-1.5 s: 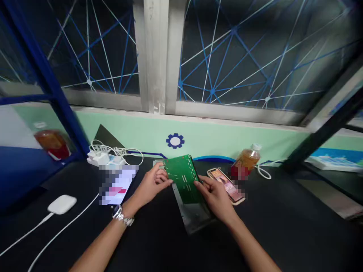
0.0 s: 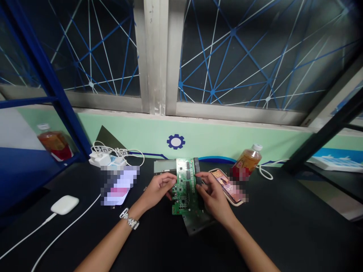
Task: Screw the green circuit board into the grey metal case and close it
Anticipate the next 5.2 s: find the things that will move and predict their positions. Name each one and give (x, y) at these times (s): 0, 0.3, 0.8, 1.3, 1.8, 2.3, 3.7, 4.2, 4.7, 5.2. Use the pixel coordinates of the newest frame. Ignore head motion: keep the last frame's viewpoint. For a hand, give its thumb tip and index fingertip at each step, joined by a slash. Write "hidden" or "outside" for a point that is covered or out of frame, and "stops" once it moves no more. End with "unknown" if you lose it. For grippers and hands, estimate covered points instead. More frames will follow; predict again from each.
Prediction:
green circuit board: (186, 187) (185, 189) (185, 187) (186, 188) (187, 194) (187, 192) (169, 200) (176, 188) (181, 179) (176, 186)
left hand: (177, 181)/(178, 182) (178, 183)/(178, 183) (174, 184)/(177, 182) (176, 186)/(178, 182) (187, 207)/(186, 180) (190, 231)/(186, 175) (176, 185)/(176, 199) (168, 173)/(171, 181) (171, 180)/(177, 187) (165, 202)/(184, 200)
right hand: (197, 184)/(198, 177) (197, 184)/(200, 179) (196, 185)/(200, 180) (197, 185)/(199, 180) (192, 186)/(195, 183) (193, 185)/(199, 184) (182, 220)/(185, 179) (184, 201)/(184, 191) (194, 190)/(194, 195) (197, 194)/(188, 194)

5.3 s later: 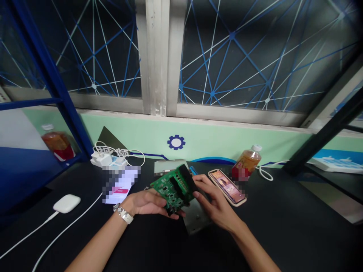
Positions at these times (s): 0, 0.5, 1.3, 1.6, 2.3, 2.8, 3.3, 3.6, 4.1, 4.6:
green circuit board: (175, 188) (191, 200) (185, 186) (186, 179) (184, 184) (184, 185) (192, 199) (191, 199) (195, 196) (190, 192)
left hand: (166, 205)/(183, 198) (182, 207)/(181, 168) (173, 183)/(172, 173) (174, 182)/(171, 176) (174, 184)/(178, 178) (179, 190)/(178, 174) (171, 192)/(183, 179) (176, 184)/(180, 177) (182, 190)/(186, 181) (176, 180)/(180, 178)
right hand: (196, 193)/(186, 188) (200, 189)/(197, 167) (194, 188)/(201, 195) (196, 186)/(196, 186) (195, 196)/(193, 171) (188, 199)/(190, 172) (187, 199)/(184, 183) (185, 198)/(182, 191) (190, 199)/(189, 195) (201, 182)/(193, 178)

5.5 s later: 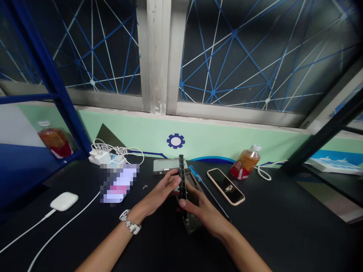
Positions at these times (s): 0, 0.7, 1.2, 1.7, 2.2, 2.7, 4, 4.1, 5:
green circuit board: (183, 188) (183, 183) (180, 193) (178, 190) (179, 190) (178, 180) (182, 183) (183, 185) (181, 182)
left hand: (178, 179)/(180, 171) (170, 177)/(175, 181) (174, 213)/(186, 211) (177, 195)/(172, 161) (169, 185)/(168, 157) (168, 179)/(166, 179) (172, 177)/(179, 177) (176, 181)/(182, 177) (167, 177)/(174, 166)
right hand: (183, 200)/(179, 178) (197, 184)/(189, 178) (194, 191)/(187, 175) unknown

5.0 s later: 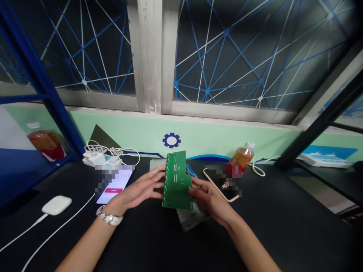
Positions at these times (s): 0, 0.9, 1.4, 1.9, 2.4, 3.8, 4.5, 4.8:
green circuit board: (177, 181) (178, 188) (181, 192) (180, 190) (184, 199) (189, 200) stops
grey metal case tray: (190, 214) (190, 214) (190, 214) (190, 214) (190, 214) (189, 202) stops
left hand: (163, 176)/(170, 166) (176, 182)/(175, 170) (168, 180)/(173, 168) (173, 186)/(172, 189) (178, 194)/(172, 198) (172, 187)/(167, 196) (142, 182)/(144, 182) unknown
right hand: (189, 191)/(181, 176) (183, 194)/(175, 178) (185, 200)/(179, 177) (189, 188)/(186, 171) (192, 188)/(190, 183) (201, 194)/(203, 194) (202, 203)/(202, 197) (200, 202)/(202, 199)

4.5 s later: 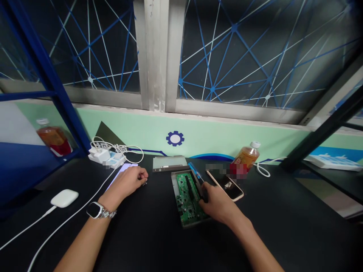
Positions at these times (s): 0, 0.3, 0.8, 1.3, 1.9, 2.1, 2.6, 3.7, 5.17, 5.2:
green circuit board: (189, 198) (190, 198) (184, 198) (174, 201) stops
grey metal case tray: (191, 199) (191, 199) (185, 199) (178, 201) stops
blue-handled screwdriver: (198, 175) (198, 175) (198, 175) (198, 175) (197, 173) (192, 152) (196, 152) (195, 148) (182, 148) (182, 148)
small silver screw: (146, 182) hidden hidden hidden hidden (167, 176) (167, 167) (169, 172) hidden hidden
right hand: (204, 201)/(204, 196) (203, 200)/(204, 197) (196, 195)/(199, 194) (191, 188)/(194, 182) (195, 166)/(197, 172) (190, 152)/(191, 155) (195, 150)/(196, 154) (189, 152)/(187, 156) (176, 157)/(179, 164) (176, 157)/(178, 163)

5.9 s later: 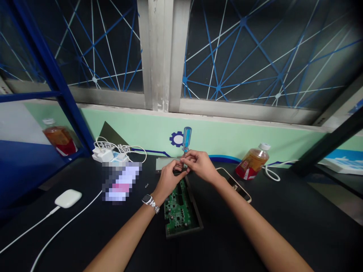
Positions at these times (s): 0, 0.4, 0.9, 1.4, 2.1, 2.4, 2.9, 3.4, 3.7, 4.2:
right hand: (182, 160)/(183, 161) (180, 160)/(184, 160) (183, 162)/(179, 162) (181, 161)/(184, 163) (183, 163)/(178, 160) (182, 162)/(180, 164) (180, 161)/(184, 163) (181, 158)/(183, 160) (186, 152)/(180, 150) (181, 153)/(187, 152)

